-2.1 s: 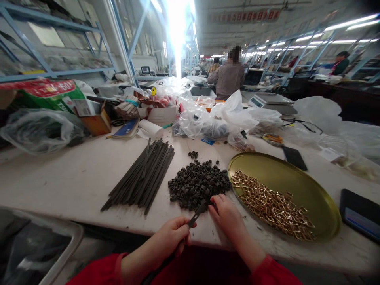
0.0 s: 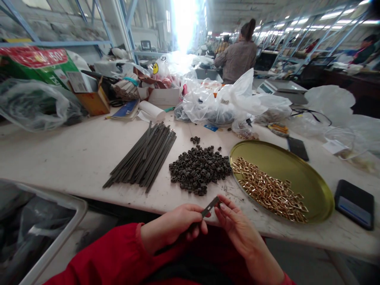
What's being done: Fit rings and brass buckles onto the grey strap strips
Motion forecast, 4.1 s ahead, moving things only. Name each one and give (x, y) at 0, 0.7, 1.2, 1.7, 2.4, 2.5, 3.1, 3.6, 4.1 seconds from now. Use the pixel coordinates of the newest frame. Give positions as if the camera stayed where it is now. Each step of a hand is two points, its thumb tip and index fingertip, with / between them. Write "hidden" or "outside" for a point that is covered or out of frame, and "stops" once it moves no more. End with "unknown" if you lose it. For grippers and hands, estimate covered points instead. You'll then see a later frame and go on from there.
grey strap strip: (195, 224) (188, 228) (207, 216) (214, 214) (213, 218) (213, 217) (212, 220) (215, 213) (214, 208)
small dark grey ring: (218, 205) (225, 205) (228, 206) (224, 210) (219, 219) (217, 220) (222, 215) (220, 211) (219, 207)
left hand: (203, 220)/(211, 218) (204, 214)/(211, 211) (209, 218)/(216, 222) (213, 216)/(213, 230) (214, 220)/(216, 234) (214, 221)/(214, 234) (213, 224)/(210, 236) (212, 213)/(208, 223) (212, 207)/(208, 217)
right hand: (221, 206)/(222, 197) (228, 202)/(222, 194) (233, 203)/(224, 201) (224, 209)/(218, 203) (219, 217)/(212, 214) (218, 217)/(212, 216) (223, 216)/(219, 218) (223, 210)/(218, 211) (226, 210)/(217, 210)

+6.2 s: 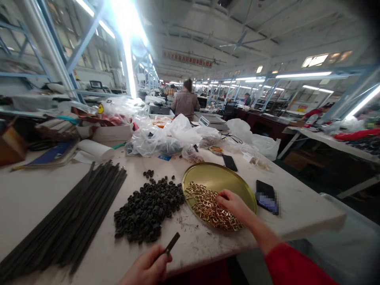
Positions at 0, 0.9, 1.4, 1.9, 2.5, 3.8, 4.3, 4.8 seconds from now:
grey strap strip: (166, 252) (153, 249) (151, 250) (153, 259) (155, 264) (155, 270) (161, 262) (155, 276)
brass buckle: (218, 199) (167, 248) (164, 251) (166, 261) (164, 266) (166, 266) (171, 257) (163, 275)
left hand: (171, 253)/(169, 264) (167, 245)/(160, 258) (161, 248)/(155, 259) (165, 257)/(163, 263) (162, 262)/(165, 265) (166, 269)/(164, 279) (161, 267)/(164, 281) (161, 278)/(163, 283)
right hand: (215, 197)/(217, 200) (167, 253)/(170, 242) (167, 257)/(169, 243) (167, 259)/(169, 251) (166, 265)/(168, 258) (164, 268)/(165, 258) (171, 262)/(173, 246) (164, 275)/(165, 270)

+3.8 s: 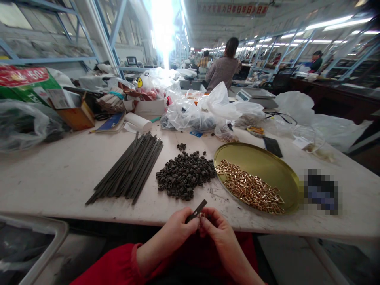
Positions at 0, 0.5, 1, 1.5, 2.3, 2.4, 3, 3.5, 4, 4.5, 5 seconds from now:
grey strap strip: (191, 217) (197, 213) (193, 221) (192, 222) (192, 227) (193, 228) (192, 224) (196, 231) (194, 230) (192, 223) (198, 232)
brass buckle: (200, 217) (206, 212) (199, 222) (205, 217) (199, 225) (199, 225) (196, 222) (198, 228) (199, 228) (197, 219) (201, 228)
left hand: (200, 219)/(198, 225) (197, 216)/(198, 226) (197, 223)/(198, 227) (195, 224)/(195, 230) (199, 229)/(199, 238) (199, 231)/(199, 238) (195, 224)/(192, 230) (199, 230)/(196, 237) (201, 231)/(200, 240) (198, 224)/(198, 230) (195, 232)/(199, 215)
right hand: (200, 218)/(200, 211) (207, 215)/(206, 205) (201, 222)/(200, 219) (207, 220)/(206, 215) (201, 222)/(201, 226) (202, 222)/(203, 224) (200, 230)/(199, 227) (201, 237)/(201, 238) (206, 232)/(205, 230) (201, 232)/(197, 225) (205, 228)/(205, 224)

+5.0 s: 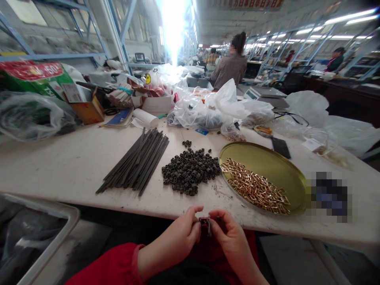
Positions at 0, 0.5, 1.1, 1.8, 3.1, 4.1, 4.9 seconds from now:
grey strap strip: (202, 224) (196, 215) (194, 207) (200, 208) (196, 210) (196, 217) (198, 230)
brass buckle: (205, 221) (202, 217) (202, 206) (203, 208) (198, 204) (213, 212) (216, 227)
small dark grey ring: hidden hidden (212, 179) (206, 204) (201, 207) (204, 217) (205, 229)
left hand: (199, 224)/(203, 209) (207, 216)/(205, 220) (207, 206)/(200, 213) (209, 207)/(204, 216) (198, 212)/(200, 198) (203, 218)/(205, 219) (200, 233)/(200, 231)
right hand: (209, 221)/(209, 217) (205, 210)/(205, 208) (213, 180)/(210, 182) (207, 203)/(209, 204) (202, 210)/(200, 207) (208, 212)/(207, 205) (210, 221)/(208, 226)

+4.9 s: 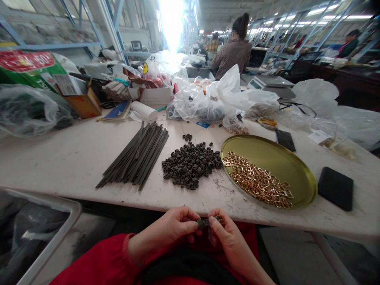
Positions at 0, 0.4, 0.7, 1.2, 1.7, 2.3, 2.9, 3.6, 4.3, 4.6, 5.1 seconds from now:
grey strap strip: (198, 225) (199, 227) (203, 228) (207, 220) (179, 194) (179, 189) (176, 190) stops
small dark grey ring: (200, 225) (201, 228) (203, 216) (206, 201) (208, 190) (208, 184) hidden hidden (208, 184) stops
brass buckle: (217, 221) (215, 226) (217, 228) hidden hidden (217, 184) stops
small dark grey ring: (205, 223) (204, 228) (205, 229) (209, 218) (211, 190) (212, 182) stops
grey strap strip: hidden hidden hidden hidden hidden (162, 149) (177, 214) (184, 199) (194, 206) (197, 209) (202, 198)
small dark grey ring: hidden hidden hidden hidden hidden hidden hidden (209, 172) (208, 198) (205, 205) (205, 197)
left hand: (201, 228)/(200, 226) (201, 231)/(199, 230) (206, 231)/(203, 233) (202, 219)/(200, 222) (163, 163)/(164, 167) (160, 153)/(162, 151) (187, 204)/(191, 204) (189, 198)/(194, 198) (193, 206)/(195, 216) (195, 208)/(193, 219) (202, 198)/(205, 200)
right hand: (210, 216)/(209, 221) (206, 220)/(206, 227) (208, 227)/(207, 233) (217, 217)/(208, 212) (206, 192)/(208, 184) (212, 184)/(215, 174) (212, 170)/(211, 172) (211, 172)/(209, 171) (210, 197)/(209, 194) (204, 207)/(204, 201) (207, 200)/(204, 200)

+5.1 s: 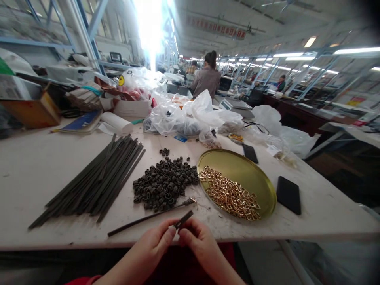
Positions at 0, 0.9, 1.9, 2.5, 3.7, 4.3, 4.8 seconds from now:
grey strap strip: (176, 226) (169, 240) (171, 215) (160, 229) (167, 235) (162, 244) (164, 243)
brass buckle: hidden (220, 188) (186, 213) (171, 235) (182, 226) (168, 243) (168, 241)
left hand: (176, 228)/(180, 227) (170, 241)/(169, 258) (181, 217)/(178, 228) (173, 230)/(166, 241) (161, 241)/(161, 254) (165, 247)/(167, 254) (169, 242)/(165, 249)
right hand: (182, 228)/(179, 228) (221, 190)/(219, 191) (189, 209)/(188, 208) (170, 235)/(174, 231) (184, 230)/(185, 219) (170, 242)/(169, 237) (174, 242)/(173, 242)

